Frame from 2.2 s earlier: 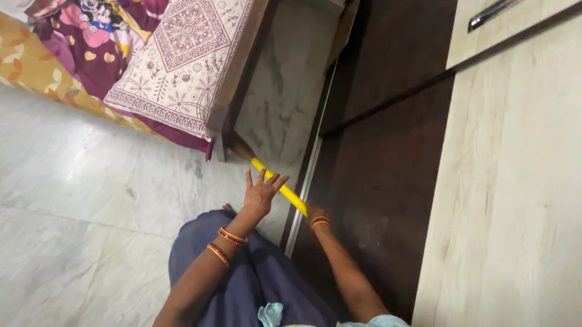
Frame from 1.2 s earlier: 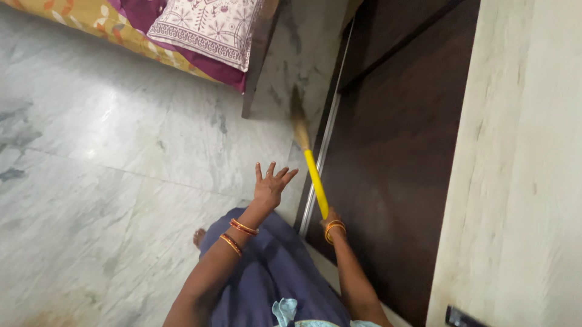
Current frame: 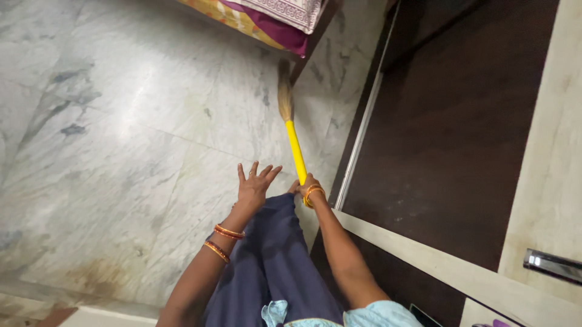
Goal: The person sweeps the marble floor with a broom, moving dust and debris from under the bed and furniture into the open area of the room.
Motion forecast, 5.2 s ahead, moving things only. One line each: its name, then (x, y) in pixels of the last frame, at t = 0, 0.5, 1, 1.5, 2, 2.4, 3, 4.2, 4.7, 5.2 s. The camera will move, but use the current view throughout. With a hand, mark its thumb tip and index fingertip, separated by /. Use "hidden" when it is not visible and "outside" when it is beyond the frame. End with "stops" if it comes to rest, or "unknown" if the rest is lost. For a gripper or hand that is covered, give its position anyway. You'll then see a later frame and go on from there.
grass broom with yellow handle: (290, 125) (244, 143) (333, 199) (265, 198) (288, 214) (279, 250) (160, 200) (197, 239) (202, 232) (216, 296)
left hand: (257, 188)/(280, 165) (253, 190)/(273, 168) (280, 198)/(304, 182) (271, 228)/(295, 212) (245, 257)/(270, 240) (223, 277)/(247, 252) (176, 272)/(200, 247) (190, 284)/(222, 274) (191, 294)/(224, 296) (163, 278)/(194, 293)
right hand: (297, 190)/(306, 180) (288, 207)/(291, 192) (321, 273)/(329, 267) (277, 262)/(286, 249) (289, 310)/(300, 300) (269, 322)/(281, 312) (184, 285)/(195, 263) (194, 296)/(202, 291) outside/(188, 313) outside

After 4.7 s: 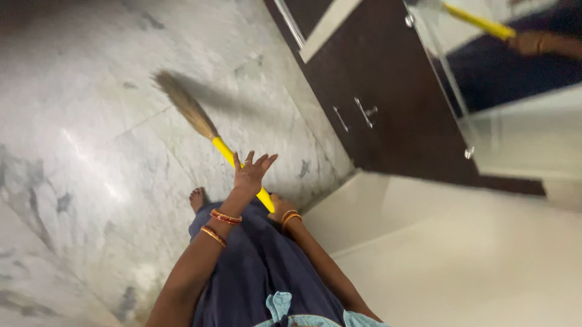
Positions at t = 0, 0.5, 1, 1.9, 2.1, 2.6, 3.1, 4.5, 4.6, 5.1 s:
grass broom with yellow handle: (219, 144) (276, 168) (290, 206) (225, 150) (271, 139) (177, 170) (149, 139) (94, 97) (108, 68) (121, 87)
left hand: (254, 175)/(276, 153) (226, 185)/(256, 172) (218, 193)/(249, 178) (210, 194)/(239, 178) (202, 194)/(232, 174) (187, 190)/(211, 166) (158, 179)/(178, 150) (111, 153)/(105, 114) (105, 151)/(98, 111) (84, 152)/(70, 109)
right hand: (268, 214)/(271, 196) (244, 256)/(260, 247) (257, 259)/(265, 258) (256, 243)/(265, 230) (274, 220)/(282, 211) (217, 221)/(219, 217) (226, 215)/(226, 196) (201, 143)/(196, 127) (207, 131)/(204, 114) (185, 130)/(187, 114)

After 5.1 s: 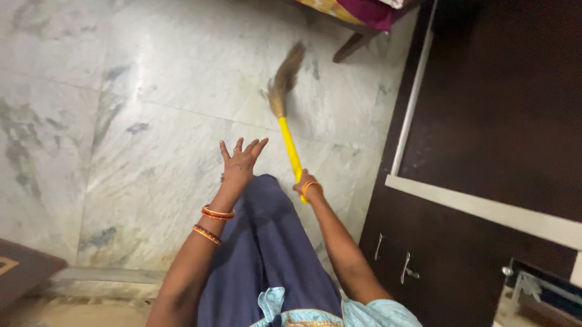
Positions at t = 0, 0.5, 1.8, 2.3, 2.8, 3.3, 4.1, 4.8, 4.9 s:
grass broom with yellow handle: (283, 122) (248, 102) (254, 151) (273, 238) (197, 227) (243, 233) (241, 188) (249, 111) (246, 108)
left hand: (243, 167)/(265, 138) (243, 155)/(259, 129) (281, 162)/(281, 135) (262, 218)/(254, 195) (264, 252)/(250, 228) (264, 240)/(251, 220) (266, 216)/(256, 193) (272, 179)/(243, 158) (255, 180)/(244, 150)
right hand: (296, 187)/(304, 175) (299, 187)/(302, 171) (343, 179)/(343, 163) (306, 186)/(299, 184) (258, 205)/(257, 196) (298, 202)/(295, 190) (321, 174)/(324, 162) (321, 105)/(326, 93) (326, 112)/(331, 100)

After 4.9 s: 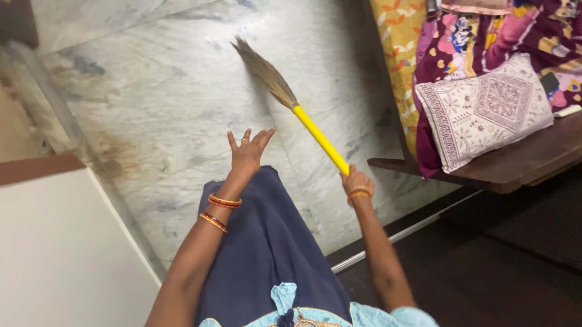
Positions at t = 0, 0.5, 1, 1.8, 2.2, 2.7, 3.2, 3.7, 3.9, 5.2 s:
grass broom with yellow handle: (298, 111) (364, 172) (299, 129) (284, 120) (224, 84) (305, 64) (349, 115) (279, 38) (265, 17) outside
left hand: (252, 154)/(273, 127) (275, 147)/(304, 128) (260, 132)/(285, 111) (222, 110)/(251, 83) (218, 95)/(239, 69) (214, 84)/(243, 60) (235, 69)/(263, 48) (268, 48)/(293, 27) (268, 39)/(295, 17) outside
right hand: (341, 174)/(351, 172) (340, 225)/(340, 235) (297, 195)/(307, 189) (300, 194)/(307, 188) (257, 141)/(260, 141) (297, 159)/(308, 154) (316, 147)/(317, 150) (288, 109)/(297, 101) (295, 105)/(301, 94) (306, 54)/(314, 46)

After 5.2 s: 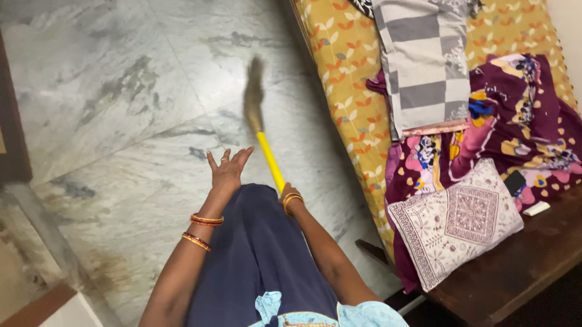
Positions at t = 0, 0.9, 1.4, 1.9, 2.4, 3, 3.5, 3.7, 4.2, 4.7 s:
grass broom with yellow handle: (261, 137) (288, 112) (237, 63) (272, 16) (222, 5) (228, 27) (243, 76) (221, 74) (277, 100) (202, 12)
left hand: (230, 172)/(252, 147) (207, 135)/(225, 107) (201, 104)/(210, 71) (202, 92)/(205, 54) (196, 111)/(187, 74) (235, 111)/(207, 102) (259, 144)/(242, 120) (256, 146)/(237, 122) (246, 113)/(220, 88) (250, 99)/(219, 74)
right hand: (280, 199)/(286, 188) (291, 172)/(298, 167) (277, 121)/(282, 113) (299, 79)/(305, 77) (263, 49)/(266, 46) (298, 75)/(298, 61) (305, 94)/(304, 90) (303, 85)/(300, 71) (323, 42)/(315, 34) outside

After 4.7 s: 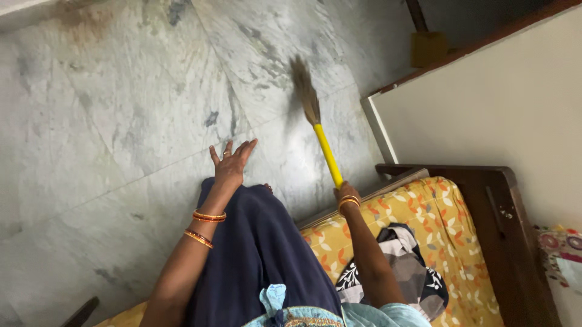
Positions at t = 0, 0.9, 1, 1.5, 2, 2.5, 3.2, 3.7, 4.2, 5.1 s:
grass broom with yellow handle: (318, 128) (265, 142) (281, 129) (228, 99) (191, 123) (265, 79) (130, 79) outside (291, 16) (297, 81)
left hand: (232, 168)/(253, 140) (214, 146)/(230, 116) (214, 143)/(232, 114) (215, 124)/(235, 96) (183, 116)/(195, 88) (175, 110)/(189, 80) (161, 68)/(165, 41) (168, 40)/(177, 9) (190, 18)/outside outside
right hand: (333, 187)/(343, 186) (311, 187)/(318, 185) (313, 180)/(322, 180) (272, 169)/(284, 167) (242, 139)/(250, 136) (282, 123)/(293, 131) (190, 97)/(199, 93) (247, 37)/(257, 43) (295, 60)/(301, 74) (314, 132)/(323, 140)

